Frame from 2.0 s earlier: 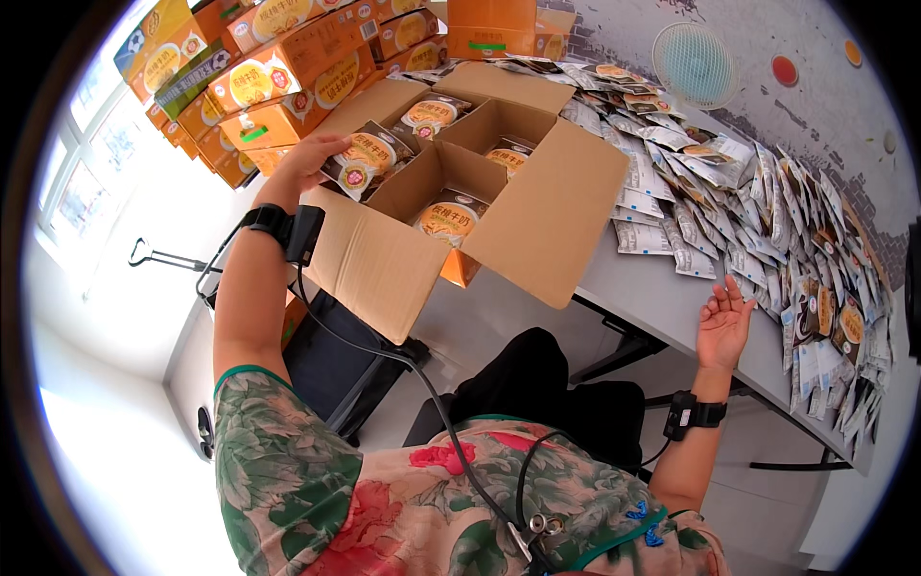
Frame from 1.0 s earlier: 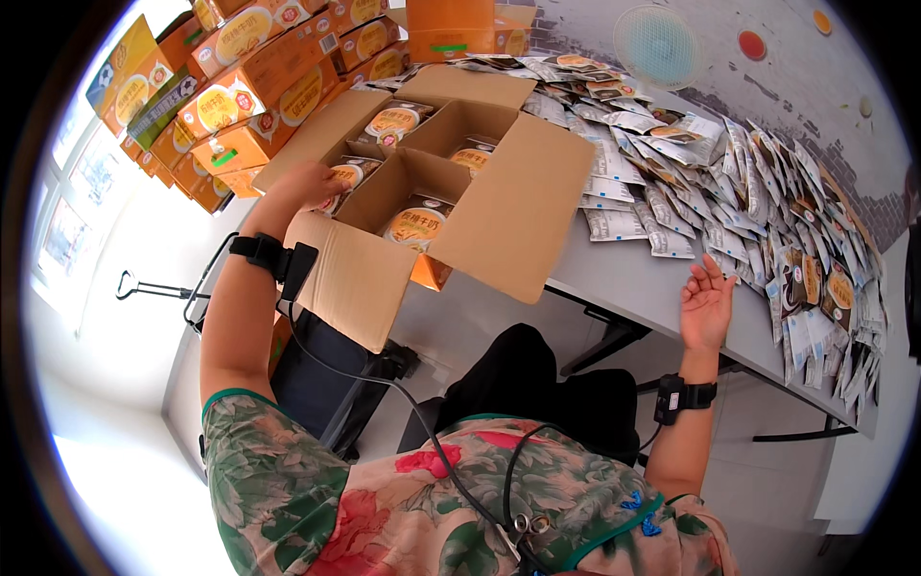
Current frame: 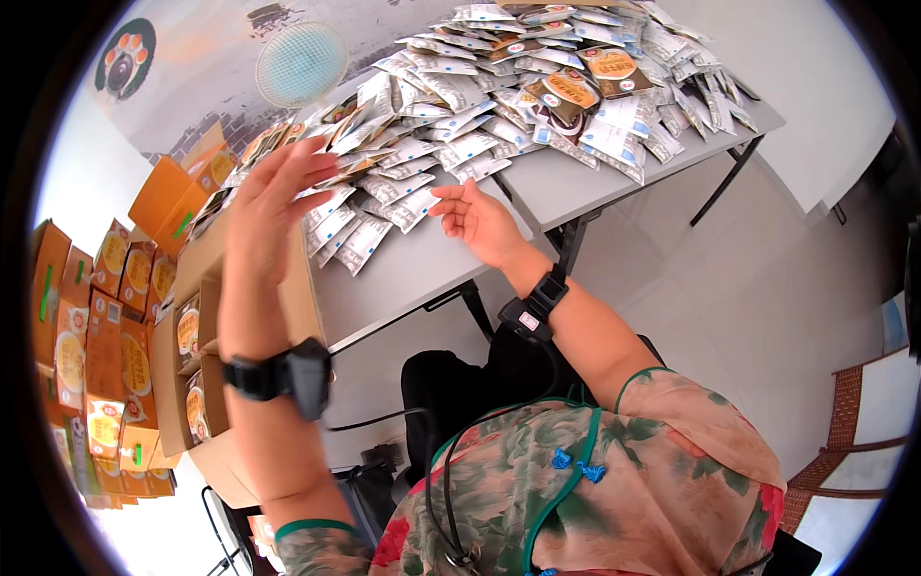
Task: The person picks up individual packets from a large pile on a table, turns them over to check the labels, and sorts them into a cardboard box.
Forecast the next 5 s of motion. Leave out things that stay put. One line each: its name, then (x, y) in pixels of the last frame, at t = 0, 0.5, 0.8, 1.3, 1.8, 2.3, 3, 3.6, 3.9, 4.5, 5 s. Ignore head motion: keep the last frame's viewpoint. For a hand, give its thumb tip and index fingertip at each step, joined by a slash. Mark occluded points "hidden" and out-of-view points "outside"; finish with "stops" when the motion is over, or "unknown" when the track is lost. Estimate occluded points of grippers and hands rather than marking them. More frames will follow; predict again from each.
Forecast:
brown and yellow walnut milk packet: (567, 94) (567, 94) (567, 94) (568, 90) (563, 84) (552, 96) (446, 189) (428, 225) (398, 208) (401, 212) (421, 225)
left hand: (301, 144)/(323, 140) (376, 221)/(395, 206) (365, 226)/(384, 212) (370, 230)/(384, 215) (374, 227)/(388, 212) (373, 229)/(388, 213) (365, 223)/(425, 220) (409, 238)/(418, 211) (396, 230)/(388, 205) (397, 226)/(388, 206) (401, 230)/(409, 212)
right hand: (475, 180)/(437, 196) (479, 175)/(443, 189) (461, 189)/(440, 195) (579, 101)/(579, 92) (570, 89)/(570, 90) (560, 105)/(559, 103) (450, 211)/(446, 185) (442, 202)/(436, 183) (449, 198)/(439, 206) (438, 214)/(437, 212) (453, 198)/(437, 216)

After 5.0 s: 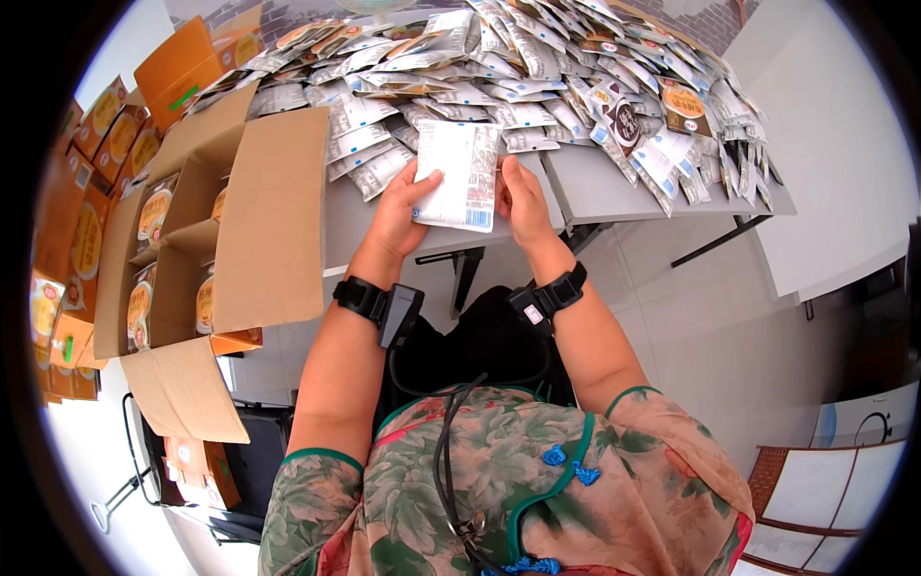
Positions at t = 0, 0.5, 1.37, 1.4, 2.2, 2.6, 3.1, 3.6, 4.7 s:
brown and yellow walnut milk packet: (456, 174) (470, 178) (455, 170) (455, 170) (491, 138) (484, 139) (481, 141) (476, 151) (485, 165)
left hand: (438, 171)/(448, 156) (427, 159)/(446, 144) (397, 155)/(406, 160) (397, 156)/(405, 162) (436, 161)/(440, 177) (429, 161)/(433, 178) (450, 173)/(457, 171) (457, 179)/(456, 171) (465, 189)/(465, 177)
right hand: (508, 159)/(478, 170) (501, 160)/(482, 169) (503, 163)/(476, 170) (503, 162)/(475, 171) (544, 149)/(506, 141) (539, 151)/(502, 144) (535, 152)/(501, 145) (533, 154)/(504, 146) (544, 148)/(519, 137)

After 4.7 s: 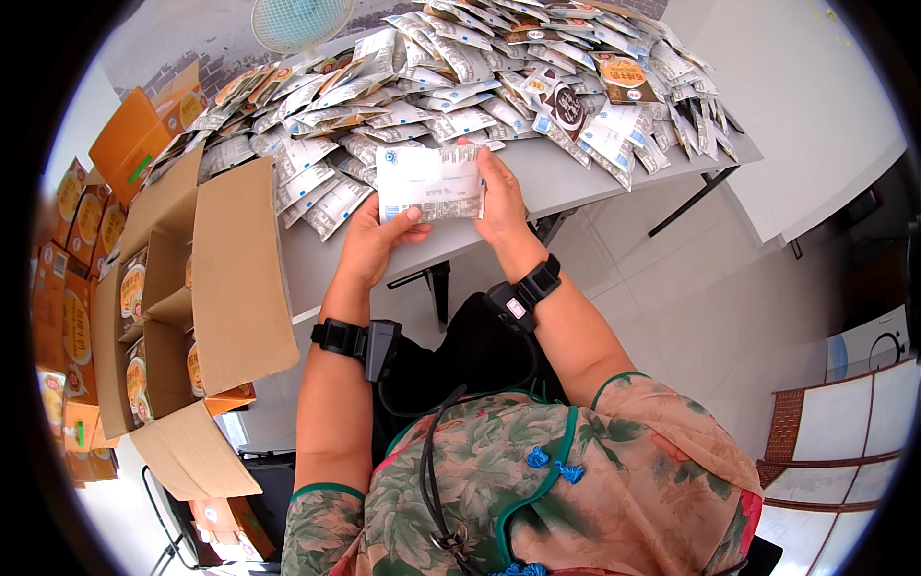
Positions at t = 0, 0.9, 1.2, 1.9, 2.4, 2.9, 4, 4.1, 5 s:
brown and yellow walnut milk packet: (430, 181) (394, 172) (390, 171) (387, 167) (387, 169) (387, 171) (385, 168) (384, 168) (379, 163)
left hand: (415, 209)/(414, 197) (389, 195)/(391, 182) stops
right hand: (486, 151)/(460, 145) (445, 180)/(432, 167) (454, 173)/(447, 150) (412, 217)/(397, 198) (414, 213)/(400, 191) (418, 208)/(406, 184) unknown

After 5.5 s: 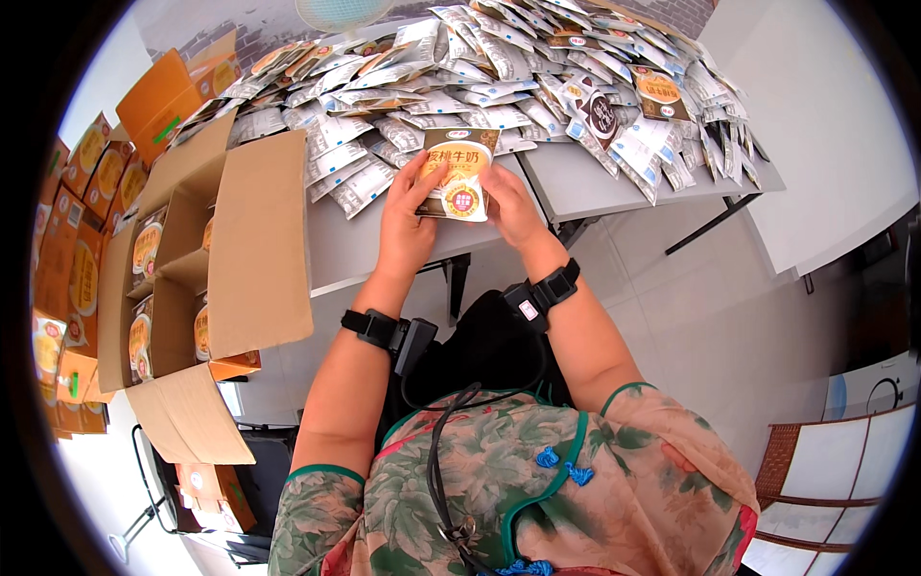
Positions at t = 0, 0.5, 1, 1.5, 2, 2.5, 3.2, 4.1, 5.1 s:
brown and yellow walnut milk packet: (456, 174) (468, 159) (468, 162) (467, 163) (469, 165) (472, 173) (444, 196) (176, 207) hidden
left hand: (426, 214)/(448, 165) (408, 191)/(417, 168) (415, 180)/(435, 187) (416, 185)/(433, 183) (422, 188)/(435, 180) (437, 186)/(452, 186) (419, 214)/(416, 183) (178, 200)/(180, 196) (203, 234)/(202, 238)
right hand: (486, 168)/(464, 176) (491, 169)/(477, 152) (489, 172)/(474, 153) (496, 164)/(478, 151) (501, 160)/(478, 150) (506, 162)/(483, 160) (525, 149)/(484, 148) (510, 156)/(477, 153) (501, 155)/(464, 156)

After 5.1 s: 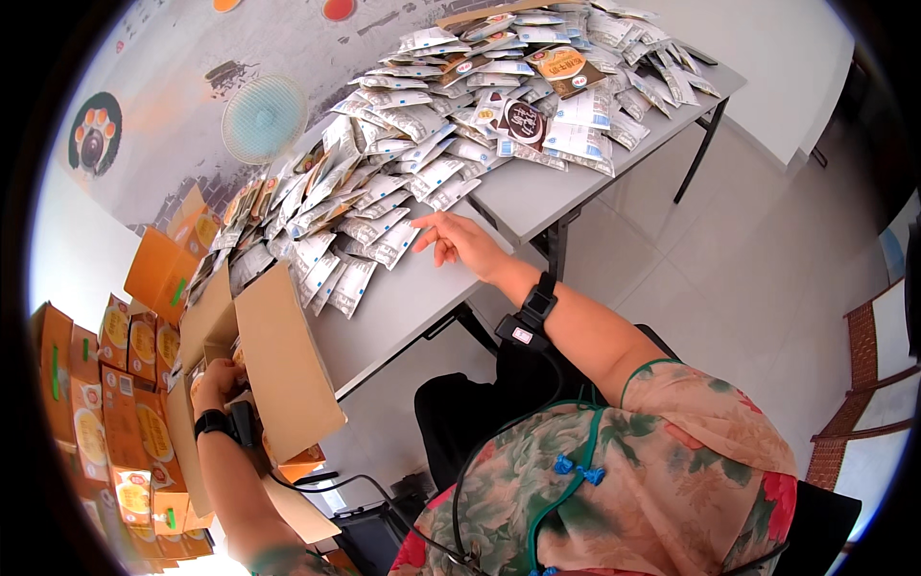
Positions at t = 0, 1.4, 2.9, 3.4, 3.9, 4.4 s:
dark brown and white chocolate milk packet: (517, 120) (495, 120) (373, 224) (375, 278) (390, 269) (393, 255)
left hand: (244, 370)/(244, 373) (362, 281)/(374, 259) (359, 276)/(401, 260) (339, 284)/(376, 257) (384, 279)/(391, 257) (393, 272)/(400, 259)
right hand: (441, 213)/(416, 226) (494, 133)/(497, 98) (370, 184)/(381, 183) (419, 277)/(390, 275) (435, 231)/(421, 232) (418, 235)/(411, 239)

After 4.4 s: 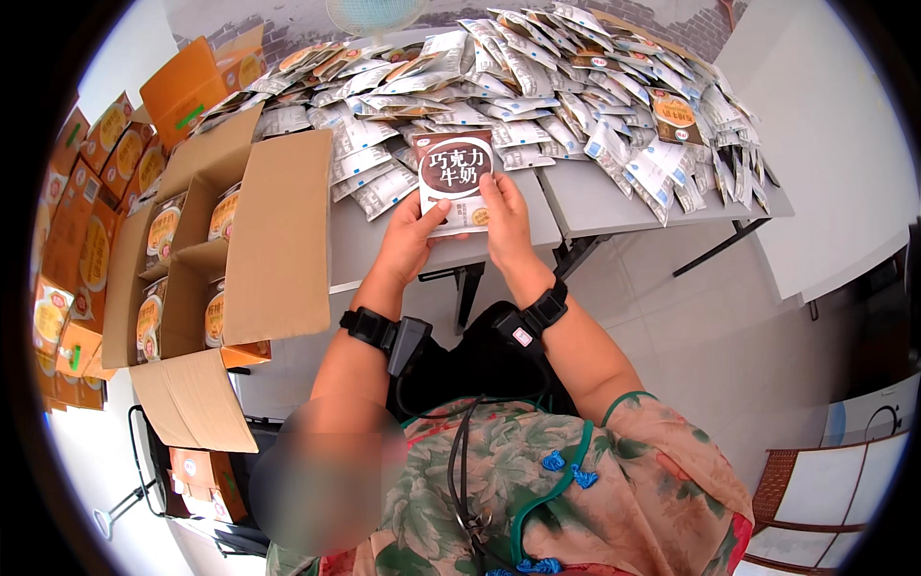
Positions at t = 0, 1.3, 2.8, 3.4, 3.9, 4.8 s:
dark brown and white chocolate milk packet: (456, 181) (458, 168) (476, 164) (475, 163) (460, 170) (445, 162)
left hand: (445, 198)/(455, 189) (428, 195)/(443, 182) (434, 200)/(445, 190) (433, 198)/(444, 193) (449, 203)/(457, 189) (439, 202)/(437, 176)
right hand: (488, 177)/(475, 177) (492, 177)/(480, 164) (509, 174)/(496, 160) unknown

